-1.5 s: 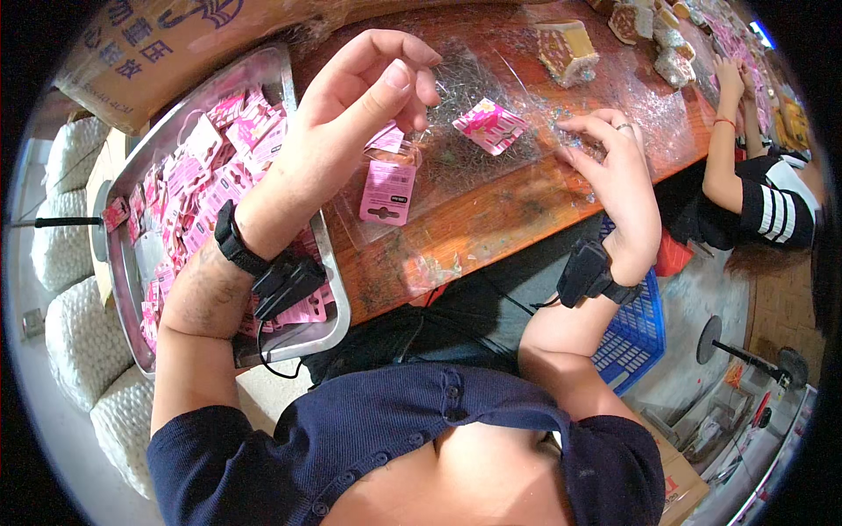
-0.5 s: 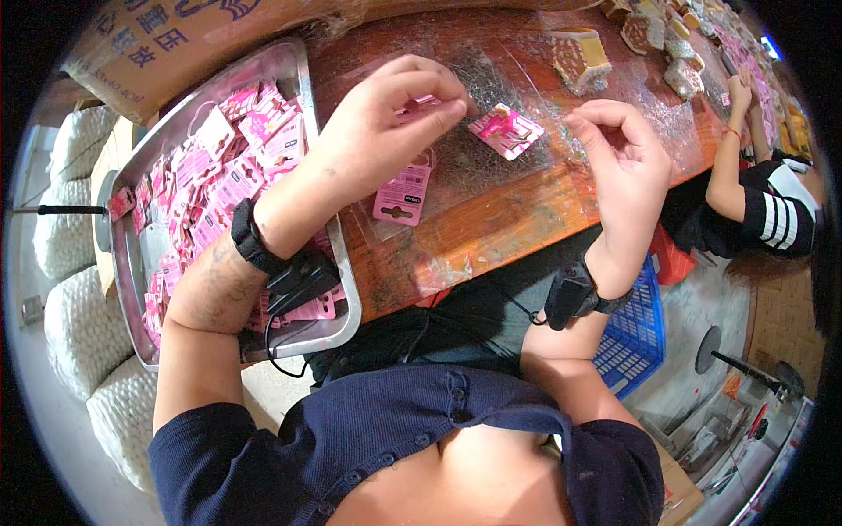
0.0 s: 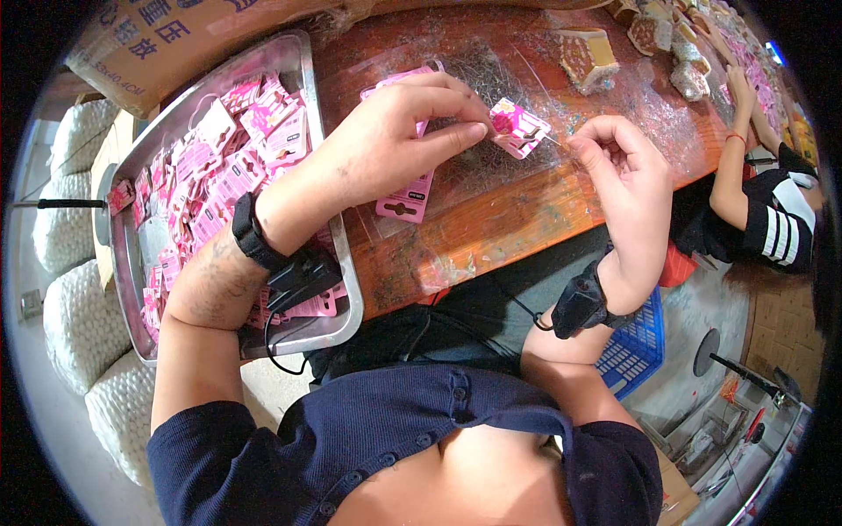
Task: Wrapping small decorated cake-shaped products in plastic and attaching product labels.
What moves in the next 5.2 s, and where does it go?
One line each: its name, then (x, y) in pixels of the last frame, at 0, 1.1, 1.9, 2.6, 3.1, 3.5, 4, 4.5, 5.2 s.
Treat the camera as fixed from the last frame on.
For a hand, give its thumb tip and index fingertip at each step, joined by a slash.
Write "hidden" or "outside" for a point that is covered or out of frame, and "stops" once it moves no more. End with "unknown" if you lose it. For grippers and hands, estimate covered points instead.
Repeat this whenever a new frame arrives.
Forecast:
pink label tag with string loop: (518, 128) (433, 145) (438, 174) (454, 177) (457, 173) (454, 167) (455, 174) (451, 174) (443, 171)
small metal pin: (555, 142) (481, 124) (491, 135) (490, 128) (490, 130) (494, 132) (499, 134) (502, 126) (492, 114)
glittery gingerbread house ornament: (587, 59) (587, 59) (587, 59) (587, 59) (587, 59) (587, 59) (570, 43) (507, 47) (532, 83)
left hand: (477, 136)/(481, 127) (466, 101)/(477, 88) (479, 142)/(490, 141) (480, 146)/(491, 136) (476, 134)/(483, 132) (478, 132)/(481, 130) (482, 140)/(482, 137) (479, 138)/(480, 131) (476, 128)/(473, 120)
right hand: (574, 143)/(582, 140) (477, 142)/(495, 78) (489, 134)/(504, 128) (488, 136)/(504, 122) (491, 136)/(509, 126) (584, 82)/(583, 68) (595, 86)/(593, 65) (533, 105)/(559, 60) (556, 116)/(555, 55)

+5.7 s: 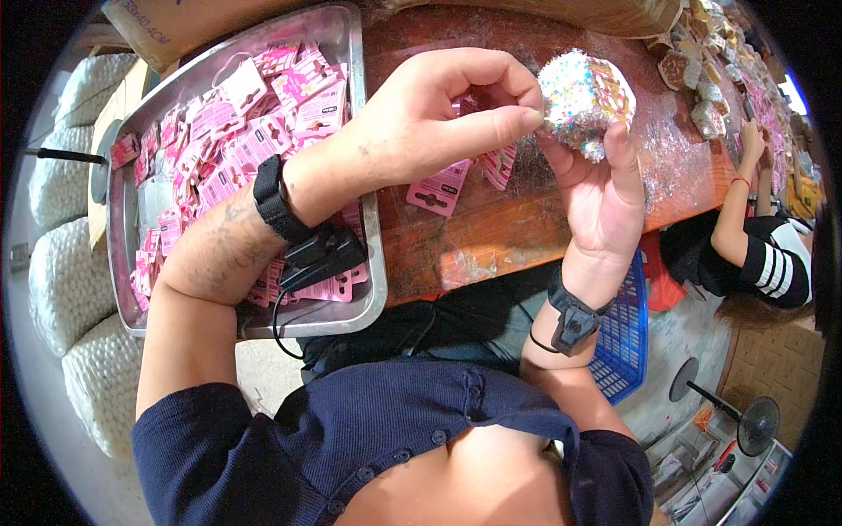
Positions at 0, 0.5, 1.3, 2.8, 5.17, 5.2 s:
glittery gingerbread house ornament: (585, 101) (606, 106) (606, 103) hidden hidden hidden
left hand: (528, 127)/(522, 118) (528, 119)/(521, 113) (538, 118)/(530, 96) (497, 83)/(497, 107) (457, 83)/(461, 103) (452, 75)/(458, 95)
right hand: (617, 123)/(603, 83) (604, 130)/(642, 99) (578, 123)/(658, 109) (697, 79)/(673, 86) (651, 27)/(674, 21) (647, 24)/(673, 19)

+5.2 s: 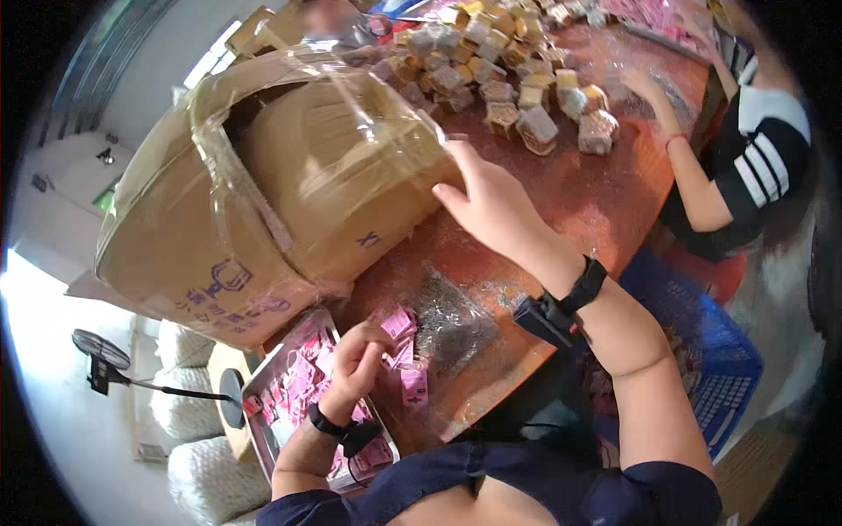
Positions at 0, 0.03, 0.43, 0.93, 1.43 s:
large taped cardboard box: (270, 197) (270, 193) (278, 177) (263, 191) (254, 204)
left hand: (378, 344)/(388, 350) (372, 343)/(383, 349) (320, 160)/(304, 144) (374, 182)/(336, 176) (218, 421)/(214, 399)
right hand: (445, 186)/(456, 149) (441, 191)/(451, 152) (457, 206)/(461, 179) (477, 187)/(480, 192) (419, 83)/(404, 75)

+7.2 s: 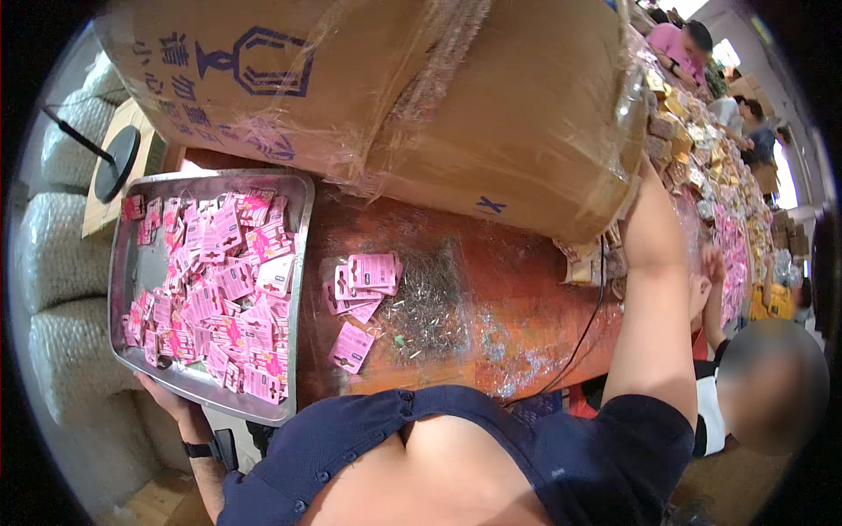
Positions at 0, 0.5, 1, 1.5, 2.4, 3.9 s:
large taped cardboard box: (388, 99) (388, 99) (387, 2) (393, 1) outside (417, 21)
gingerbread house ornament with white trim: hidden hidden hidden (547, 281) (549, 320) (549, 320)
gingerbread house ornament with white trim: hidden hidden hidden hidden (533, 241) (515, 261)
left hand: (137, 372)/(144, 349) (187, 370)/(174, 316) (619, 256)/(657, 221) (615, 202)/(624, 173) (607, 181)/(617, 163) (367, 403)/(407, 356)

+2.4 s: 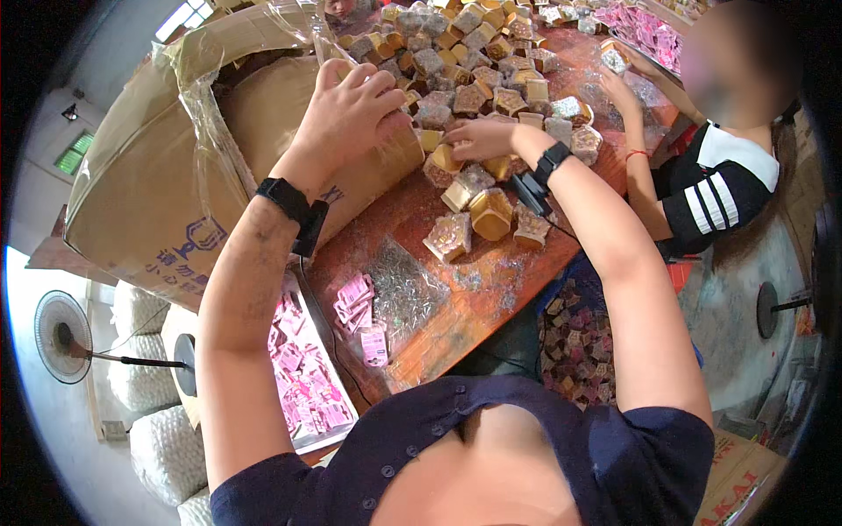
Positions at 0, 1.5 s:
large taped cardboard box: (230, 158) (249, 160)
gingerbread house ornament with white trim: (467, 187) (453, 212)
left hand: (401, 116)/(396, 101) (407, 382)/(413, 330)
right hand: (453, 156)/(439, 142) (516, 126)/(529, 105)

